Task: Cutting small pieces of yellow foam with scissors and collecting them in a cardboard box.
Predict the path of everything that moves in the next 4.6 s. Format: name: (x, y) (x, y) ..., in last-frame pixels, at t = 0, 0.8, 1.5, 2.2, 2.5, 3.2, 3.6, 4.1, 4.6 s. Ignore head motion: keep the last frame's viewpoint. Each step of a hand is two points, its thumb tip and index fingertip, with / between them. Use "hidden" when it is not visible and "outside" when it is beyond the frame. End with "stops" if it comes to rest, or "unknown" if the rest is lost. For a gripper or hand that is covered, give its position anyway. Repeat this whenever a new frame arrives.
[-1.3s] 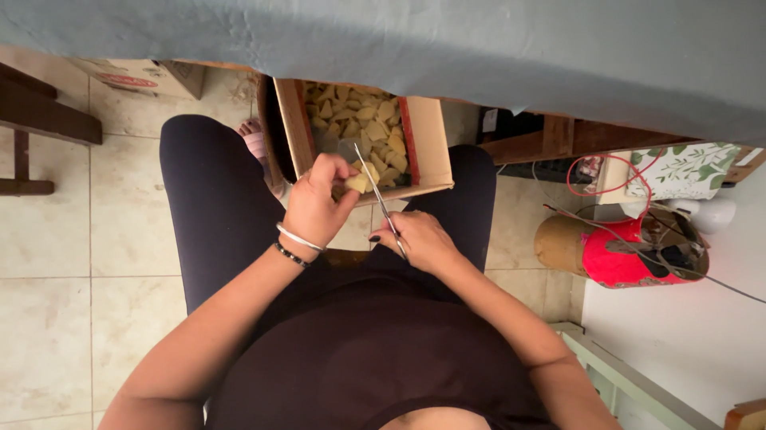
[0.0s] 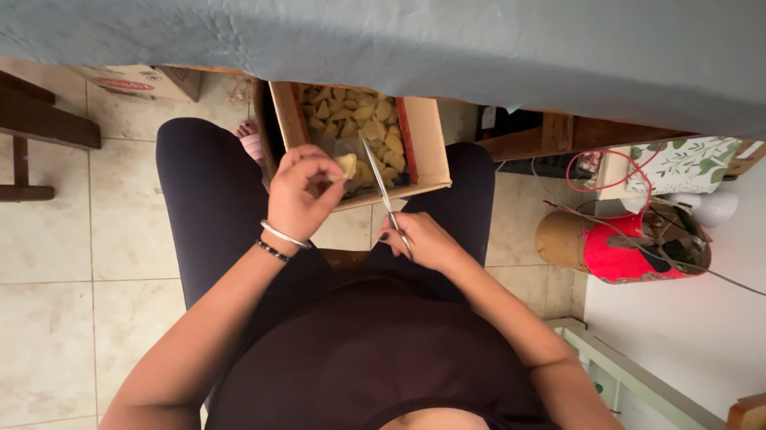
metal scissors: (387, 203) (380, 204) (379, 212) (379, 202) (405, 194) (513, 185) (461, 164) (396, 139) (368, 139)
open cardboard box with red trim: (359, 140) (359, 140) (359, 140) (359, 140) (359, 140) (359, 140) (325, 133) (283, 131) (263, 139)
small yellow foam piece: (346, 166) (353, 173) (363, 180) (358, 176) hidden hidden hidden hidden hidden
left hand: (343, 182)/(337, 172) (347, 177)/(339, 164) (350, 183)/(348, 171) (343, 162)/(335, 150) (360, 173)/(349, 139) (328, 203)/(326, 189) (293, 165)/(247, 130) (224, 201)/(184, 167) (180, 170)/(142, 138)
right hand: (376, 232)/(386, 239) (369, 231)/(380, 239) (370, 240)/(375, 239) (377, 226)/(387, 243) (400, 225)/(400, 235) (492, 187)/(472, 197) (421, 160)/(418, 164) (378, 169)/(378, 154) (350, 160)/(345, 156)

